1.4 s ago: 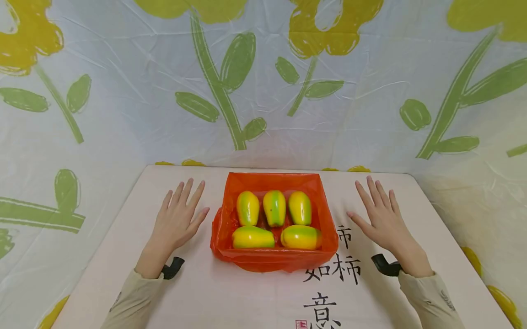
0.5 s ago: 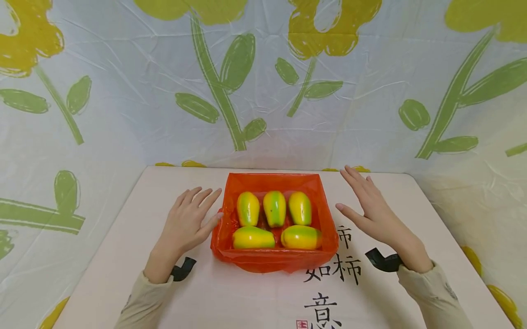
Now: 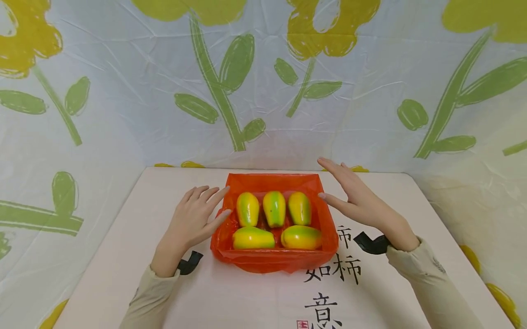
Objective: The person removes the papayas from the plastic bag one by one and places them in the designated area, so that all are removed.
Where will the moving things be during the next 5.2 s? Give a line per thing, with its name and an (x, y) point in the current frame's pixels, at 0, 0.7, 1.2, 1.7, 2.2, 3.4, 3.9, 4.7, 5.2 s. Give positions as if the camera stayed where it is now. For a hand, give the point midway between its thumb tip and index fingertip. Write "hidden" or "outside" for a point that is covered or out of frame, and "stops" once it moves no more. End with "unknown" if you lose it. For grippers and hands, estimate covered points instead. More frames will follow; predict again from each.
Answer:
yellow-green papaya: (301, 238) (301, 238) (301, 238) (301, 238) (300, 239) (298, 240) (296, 237) (297, 221) (305, 214)
left hand: (230, 202) (236, 204) (235, 210) (232, 214) stops
right hand: (322, 180) (287, 192) (286, 223) (293, 235) (293, 240) (293, 244) (294, 239) (298, 218) (313, 210)

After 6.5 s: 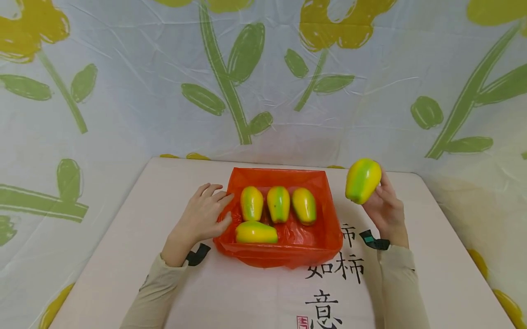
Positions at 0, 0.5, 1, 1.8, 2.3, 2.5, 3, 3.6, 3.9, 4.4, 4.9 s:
yellow-green papaya: (363, 181) (360, 184) (359, 185) (350, 190) stops
right hand: (376, 176) (363, 182) (360, 186) (356, 187) stops

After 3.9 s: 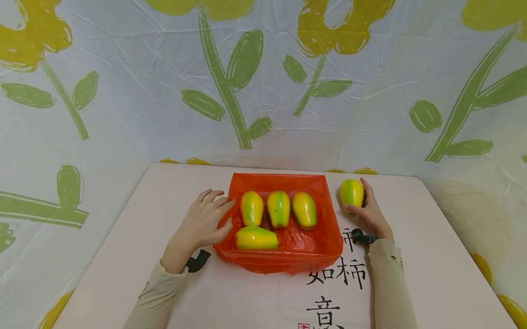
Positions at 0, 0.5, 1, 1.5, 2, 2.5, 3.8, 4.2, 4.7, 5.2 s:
right hand: (356, 192) (357, 191) (355, 190) (357, 190) (363, 184) (367, 179) (330, 167) (299, 168) (265, 182) (253, 221)

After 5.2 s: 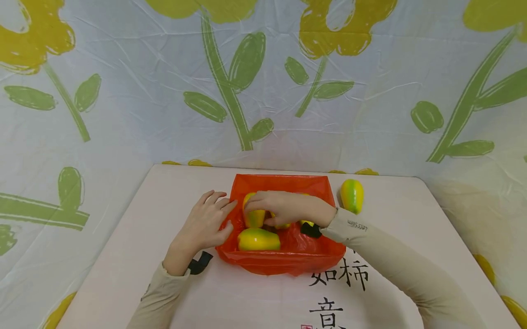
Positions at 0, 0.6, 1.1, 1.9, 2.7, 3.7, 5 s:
yellow-green papaya: (259, 240) (258, 241) (257, 241) (257, 240) (262, 222) (305, 207) (375, 173)
right hand: (256, 222) (256, 247) (254, 247) (256, 244) (264, 223) (312, 211) (382, 179)

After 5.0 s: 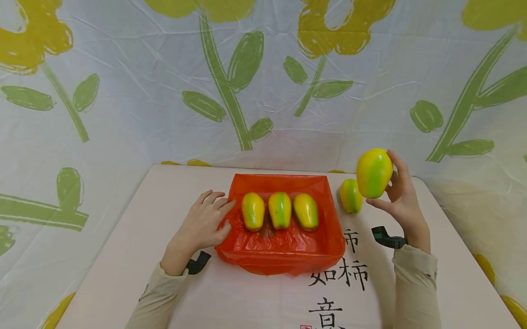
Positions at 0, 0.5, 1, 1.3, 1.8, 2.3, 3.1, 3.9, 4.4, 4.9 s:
yellow-green papaya: (374, 173) (385, 176) (383, 183) (380, 189) (374, 195) stops
right hand: (381, 178) (389, 180) (388, 185) (387, 190) (379, 194) (377, 194) (383, 197) stops

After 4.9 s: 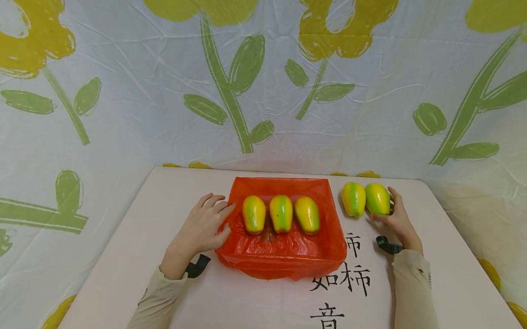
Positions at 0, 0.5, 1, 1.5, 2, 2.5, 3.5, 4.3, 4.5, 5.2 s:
right hand: (383, 201) (391, 191) (392, 183) (381, 178) (365, 181) (343, 180) (295, 186) (304, 214) stops

